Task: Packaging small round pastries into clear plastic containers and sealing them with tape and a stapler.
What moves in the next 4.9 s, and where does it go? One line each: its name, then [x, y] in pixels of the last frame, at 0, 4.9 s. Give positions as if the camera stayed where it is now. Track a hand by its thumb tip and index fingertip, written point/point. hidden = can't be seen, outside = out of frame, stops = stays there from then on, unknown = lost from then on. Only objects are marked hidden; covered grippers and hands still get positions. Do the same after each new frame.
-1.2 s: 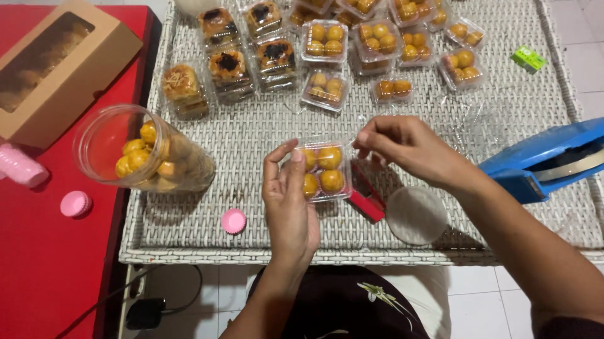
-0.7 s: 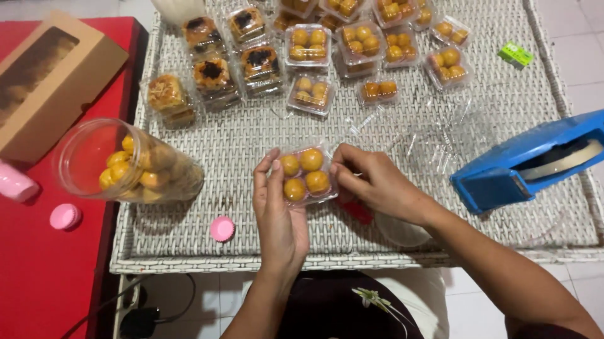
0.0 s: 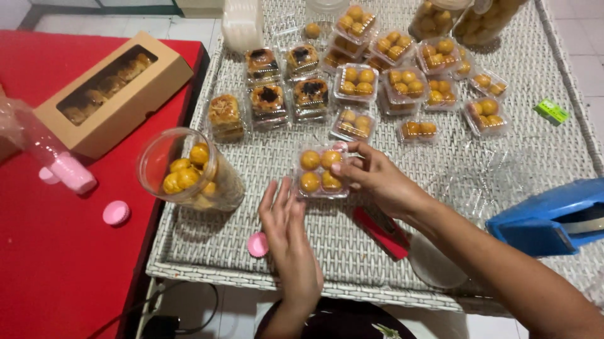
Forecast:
clear clamshell box with four pastries: [322, 171] [291, 163]
right hand: [336, 168]/[333, 152] [323, 14]/outside

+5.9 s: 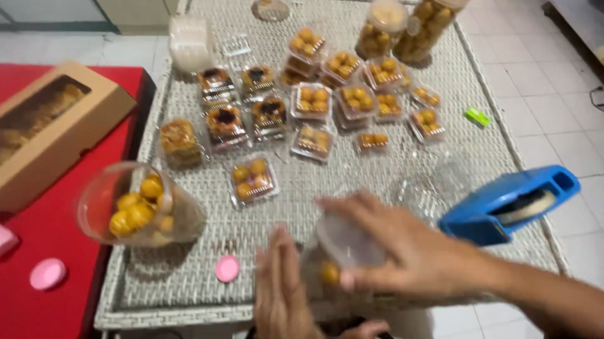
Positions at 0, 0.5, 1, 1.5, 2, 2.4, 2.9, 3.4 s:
nearly empty clear plastic jar: [340, 259] outside [305, 264] [311, 244] [327, 228] [353, 258] [350, 263] [361, 276]
round translucent jar lid: [351, 240] outside [457, 159] [521, 150] [485, 162] stops
round golden pastry: [329, 273] outside [286, 232] [316, 245] [317, 229] [328, 256] [330, 260] hidden
left hand: [366, 318]/[285, 242] outside/[364, 329] [328, 294]/[282, 251] [331, 265]/[293, 215] [343, 257]/[306, 202] [355, 278]/[361, 237] [353, 294]/[364, 236] [368, 284]/[385, 257]
right hand: [343, 271]/[320, 198] outside/[388, 328] [436, 178]/[452, 134] [507, 149]/[505, 123] [468, 146]/[482, 120] [367, 273]/[356, 233] [389, 278]/[389, 263] [359, 290]/[349, 254]

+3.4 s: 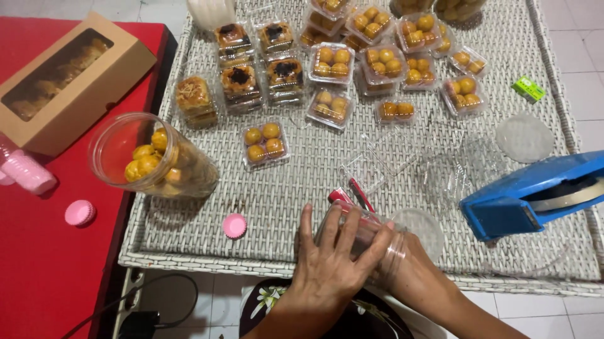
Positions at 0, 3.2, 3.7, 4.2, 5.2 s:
nearly empty clear plastic jar: [363, 243] outside hidden hidden hidden
round golden pastry: hidden hidden [476, 232] [483, 259] [357, 223]
small clear clamshell container: [370, 162] [370, 162] [370, 162] [373, 171] [307, 200]
left hand: [369, 251]/[389, 225] [247, 26]/[249, 25] outside/[374, 5] [360, 157]/[353, 161] [290, 214]/[287, 207]

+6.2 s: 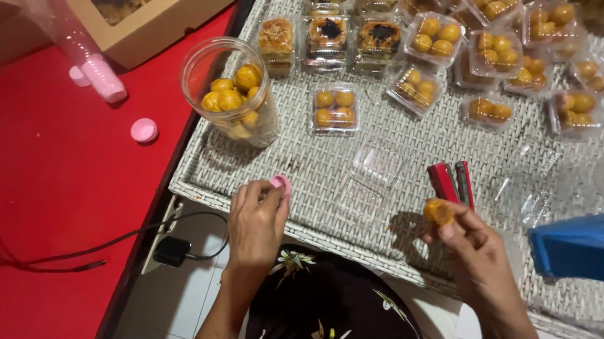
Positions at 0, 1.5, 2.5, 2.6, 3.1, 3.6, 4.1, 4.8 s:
round golden pastry: [438, 212] [408, 223] [395, 223] [394, 224] [394, 223] [398, 223] [409, 246] [429, 239]
small stack of pink paper cups: [279, 186] [293, 184] [293, 186] [294, 186] [289, 181] stops
single pink paper cup: hidden hidden hidden hidden hidden hidden [374, 234] [402, 216]
left hand: [285, 202]/[284, 187] [294, 186]/[295, 184] [294, 194]/[291, 187] [293, 194]/[290, 190] [284, 188]/[281, 186] [286, 176]/[279, 177] [359, 228]/[356, 229] [388, 212]/[385, 212]
right hand: [444, 229]/[433, 205] [413, 236]/[399, 215] [398, 237]/[386, 216] [398, 237]/[387, 216] [399, 237]/[386, 217] [404, 237]/[391, 216] [425, 261]/[390, 235] [445, 259]/[415, 227]

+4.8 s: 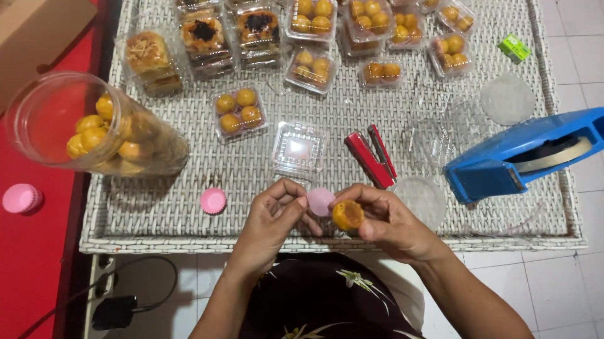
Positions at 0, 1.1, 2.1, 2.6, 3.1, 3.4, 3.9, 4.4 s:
round golden pastry: [347, 216] [319, 195] [318, 202] [319, 202] [322, 203] [313, 213] [313, 212] [280, 183]
single pink paper cup: [321, 201] [308, 199] [311, 197] [311, 203] [315, 201] [305, 214] [307, 215] [276, 185]
left hand: [309, 200]/[307, 201] [304, 199]/[314, 175] [306, 203]/[312, 179] [301, 203]/[314, 182] [318, 212]/[318, 186] [312, 218]/[314, 193] [290, 235]/[294, 209] [282, 221]/[260, 198]
right hand: [361, 231]/[337, 207] [320, 216]/[316, 184] [313, 224]/[318, 196] [315, 220]/[320, 191] [318, 218]/[332, 199] [304, 236]/[300, 198] [313, 226]/[309, 203] [281, 185]/[272, 171]

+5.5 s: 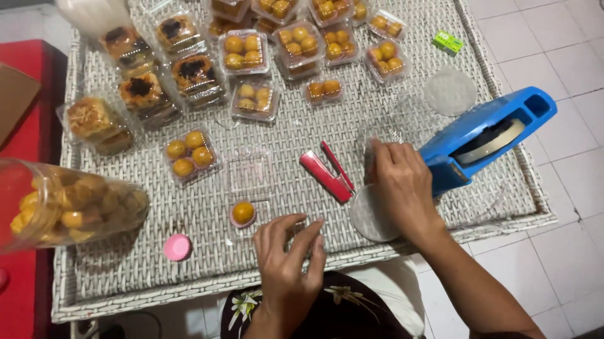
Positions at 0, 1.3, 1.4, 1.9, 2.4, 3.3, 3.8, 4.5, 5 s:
empty clear clamshell container: hidden [293, 208] [289, 211] [276, 220] [264, 219] [238, 219] [237, 250] [238, 243] [237, 241]
stack of empty clear clamshell containers: [389, 137] [371, 147] [371, 142] [372, 130] [357, 143] [326, 172] hidden hidden hidden
left hand: [321, 237]/[318, 220] [277, 215]/[303, 172] [262, 209]/[297, 174] [248, 204]/[279, 169] [236, 215]/[266, 174] [204, 220]/[205, 188] [285, 250]/[231, 198] [220, 268]/[226, 199] [255, 280]/[231, 219]
right hand: [376, 155]/[374, 143] [367, 171]/[362, 143] [370, 170]/[362, 150] [387, 160]/[380, 153] [291, 263]/[276, 250] [372, 194]/[404, 177] [250, 253]/[230, 199] [267, 242]/[249, 190] [258, 239]/[241, 195]

